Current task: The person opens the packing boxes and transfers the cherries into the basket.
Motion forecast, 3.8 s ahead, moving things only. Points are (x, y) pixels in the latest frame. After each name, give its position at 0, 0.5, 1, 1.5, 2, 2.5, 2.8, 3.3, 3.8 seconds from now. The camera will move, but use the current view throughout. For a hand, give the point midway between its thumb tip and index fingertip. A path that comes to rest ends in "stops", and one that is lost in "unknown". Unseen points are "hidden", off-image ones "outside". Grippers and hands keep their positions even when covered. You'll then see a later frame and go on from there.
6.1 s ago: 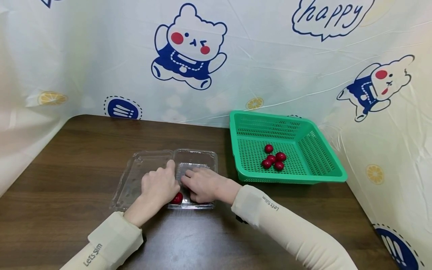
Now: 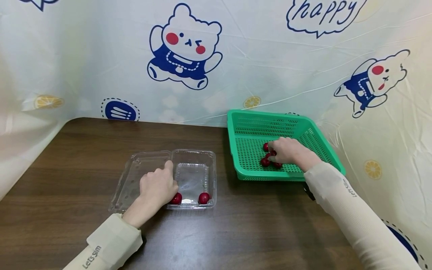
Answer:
red cherry: (273, 154) (270, 165) (251, 169) stops
right hand: (264, 158) (265, 159) (264, 158) (263, 154) (259, 150) (251, 141) (239, 141) (217, 154) (202, 169)

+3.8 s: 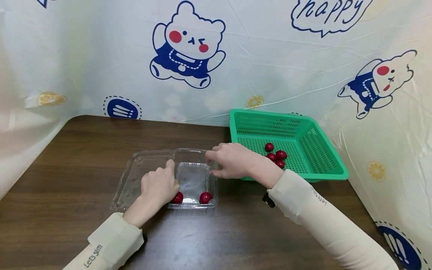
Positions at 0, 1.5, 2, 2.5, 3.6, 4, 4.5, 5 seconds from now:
red cherry: (205, 198) hidden hidden hidden hidden hidden hidden (196, 176)
right hand: (204, 169) (192, 195) (187, 194) (185, 196) (187, 188) (188, 188) (188, 185) (187, 178)

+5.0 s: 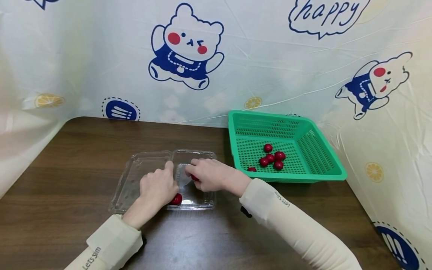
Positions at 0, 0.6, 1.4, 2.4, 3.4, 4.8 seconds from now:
red cherry: (195, 177) (201, 168) (219, 151) (245, 135) (264, 134) (278, 147)
right hand: (186, 180) (192, 171) (208, 155) (233, 139) (253, 137) (266, 150)

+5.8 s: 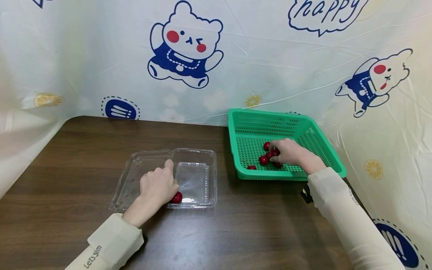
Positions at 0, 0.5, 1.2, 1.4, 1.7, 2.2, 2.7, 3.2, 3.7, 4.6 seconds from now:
right hand: (264, 156) (264, 157) (264, 156) (265, 156) (264, 154) (262, 146) (256, 141) (245, 136) (228, 138) (189, 175)

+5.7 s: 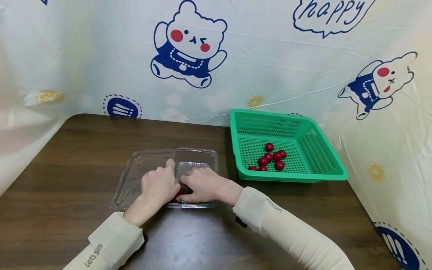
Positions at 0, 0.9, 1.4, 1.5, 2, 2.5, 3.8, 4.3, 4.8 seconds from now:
red cherry: (177, 198) hidden hidden hidden hidden hidden hidden hidden (204, 154)
right hand: (176, 194) (176, 189) (177, 185) (177, 185) (183, 182) (182, 182) (186, 172) (188, 167) (197, 156)

